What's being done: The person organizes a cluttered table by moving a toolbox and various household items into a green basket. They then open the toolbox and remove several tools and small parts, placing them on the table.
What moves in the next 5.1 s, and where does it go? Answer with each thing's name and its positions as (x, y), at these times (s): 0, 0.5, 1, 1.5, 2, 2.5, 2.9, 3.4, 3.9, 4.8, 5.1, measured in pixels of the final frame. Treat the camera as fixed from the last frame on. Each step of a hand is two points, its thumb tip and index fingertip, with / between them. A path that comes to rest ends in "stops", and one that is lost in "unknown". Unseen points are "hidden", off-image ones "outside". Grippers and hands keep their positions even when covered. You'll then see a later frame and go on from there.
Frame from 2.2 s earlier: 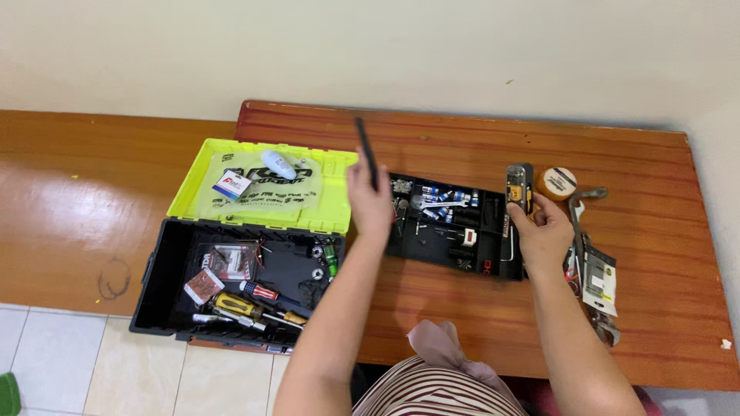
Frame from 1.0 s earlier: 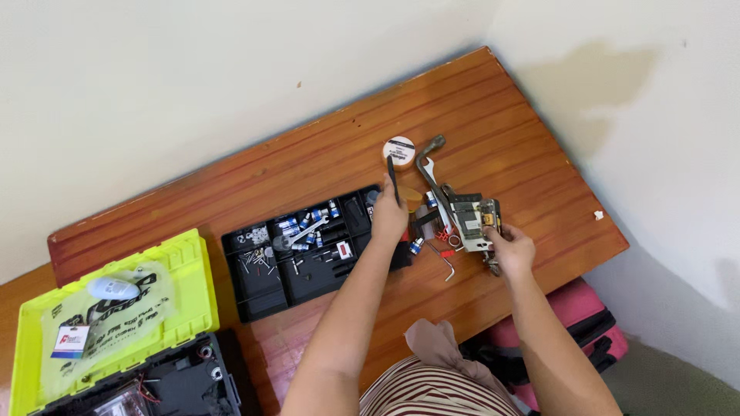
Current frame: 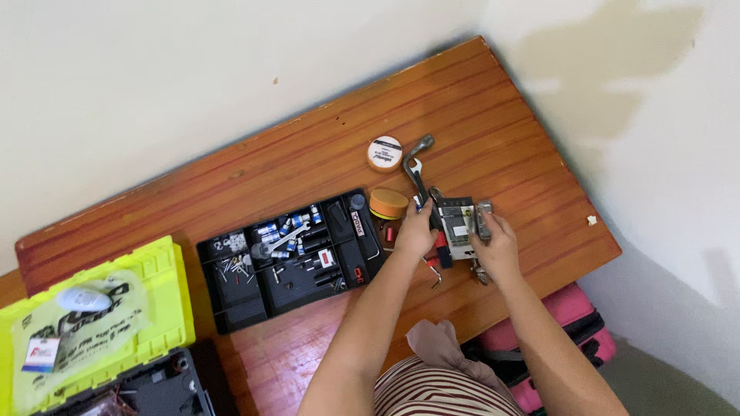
small phone with exposed back: (483, 221) (372, 239) stops
small white, red and blue card package: (40, 355) (40, 355) (40, 355) (40, 355) (40, 355) (40, 355) outside outside outside (38, 267) (121, 223)
pale blue bottle: (83, 300) (83, 300) (83, 300) (83, 300) (83, 300) (83, 300) (36, 265) (42, 263) (84, 269) (70, 246) (166, 213)
left hand: (435, 232)/(427, 197) (351, 217)/(332, 187) (233, 263)/(191, 244) (147, 315)/(99, 305) (150, 291)/(117, 281) (131, 284)/(125, 278) (135, 281)/(114, 276) (123, 284)/(93, 277) (131, 289)/(98, 279) (161, 269)/(125, 250) (210, 245)/(181, 219)
right hand: (471, 233)/(483, 210) (394, 216)/(394, 183) (304, 243)/(290, 213) (224, 274)/(204, 251) (192, 263)/(181, 242) (171, 261)/(158, 244) (170, 262)/(170, 243) (168, 262)/(164, 243) (192, 252)/(209, 247) (183, 248)/(177, 221) (240, 226)/(239, 199)

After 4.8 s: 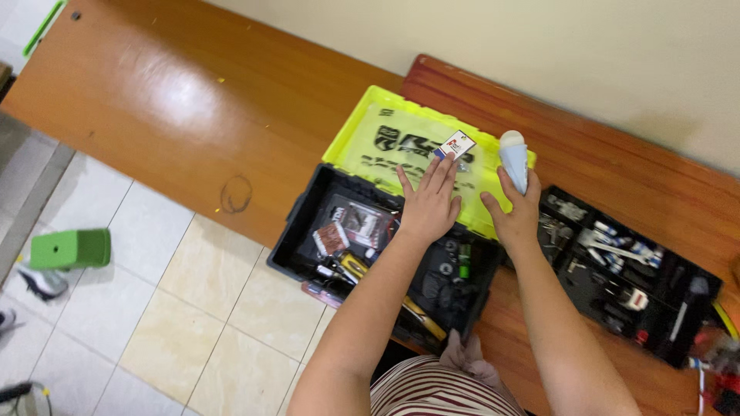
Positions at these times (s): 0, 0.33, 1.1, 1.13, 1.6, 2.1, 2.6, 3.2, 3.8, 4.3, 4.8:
small white, red and blue card package: (454, 147) (524, 161) (597, 230) (600, 232) (619, 255) (602, 281) (625, 312) stops
pale blue bottle: (515, 161) (617, 204) (707, 343) (704, 343) (679, 345) (709, 361) outside stops
translucent plastic bag with black logo: (416, 148) (416, 148) (416, 148) (416, 148) (416, 148) (416, 148) (416, 148) (416, 148) (416, 148) (388, 131) (366, 133)
left hand: (458, 200)/(452, 162) (512, 218)/(518, 178) (579, 281)/(597, 245) (580, 283)/(599, 248) (594, 310)/(623, 280) (571, 320)/(612, 297) (512, 240)/(540, 203) (382, 215)/(367, 178) (302, 215)/(276, 187) (305, 214)/(281, 182) (319, 216)/(293, 180)
right hand: (483, 197)/(499, 171) (550, 225)/(577, 203) (620, 329)/(651, 322) (615, 330)/(646, 324) (585, 338)/(606, 325) (597, 331)/(644, 315) (569, 278)/(616, 250) (453, 226)/(469, 190) (417, 175)/(430, 158) (409, 164)/(426, 151) (389, 176)/(405, 145)

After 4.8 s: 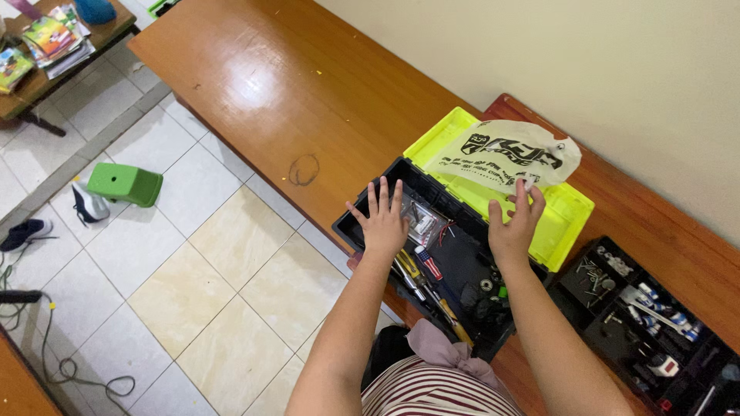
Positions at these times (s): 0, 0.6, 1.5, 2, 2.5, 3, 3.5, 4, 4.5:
translucent plastic bag with black logo: (506, 156) (518, 184) (720, 293) outside (706, 369) outside stops
screwdriver with red, white and blue handle: (430, 265) (430, 265) (430, 265) (430, 265) (430, 265) (430, 265) (430, 265) (430, 265) (426, 283)
left hand: (406, 221)/(397, 181) (426, 187)/(416, 177) (576, 272)/(585, 243) (602, 333)/(640, 305) (581, 331)/(618, 296) (546, 285)/(564, 249) (436, 245)/(430, 209) (387, 232)/(379, 196) (402, 241)/(406, 209)
right hand: (493, 202)/(517, 178) (524, 231)/(538, 210) (657, 348)/(690, 340) (659, 413)/outside (652, 408)/outside (627, 344)/(685, 331) (512, 280)/(538, 249) (442, 263)/(446, 231) (433, 289)/(419, 270)

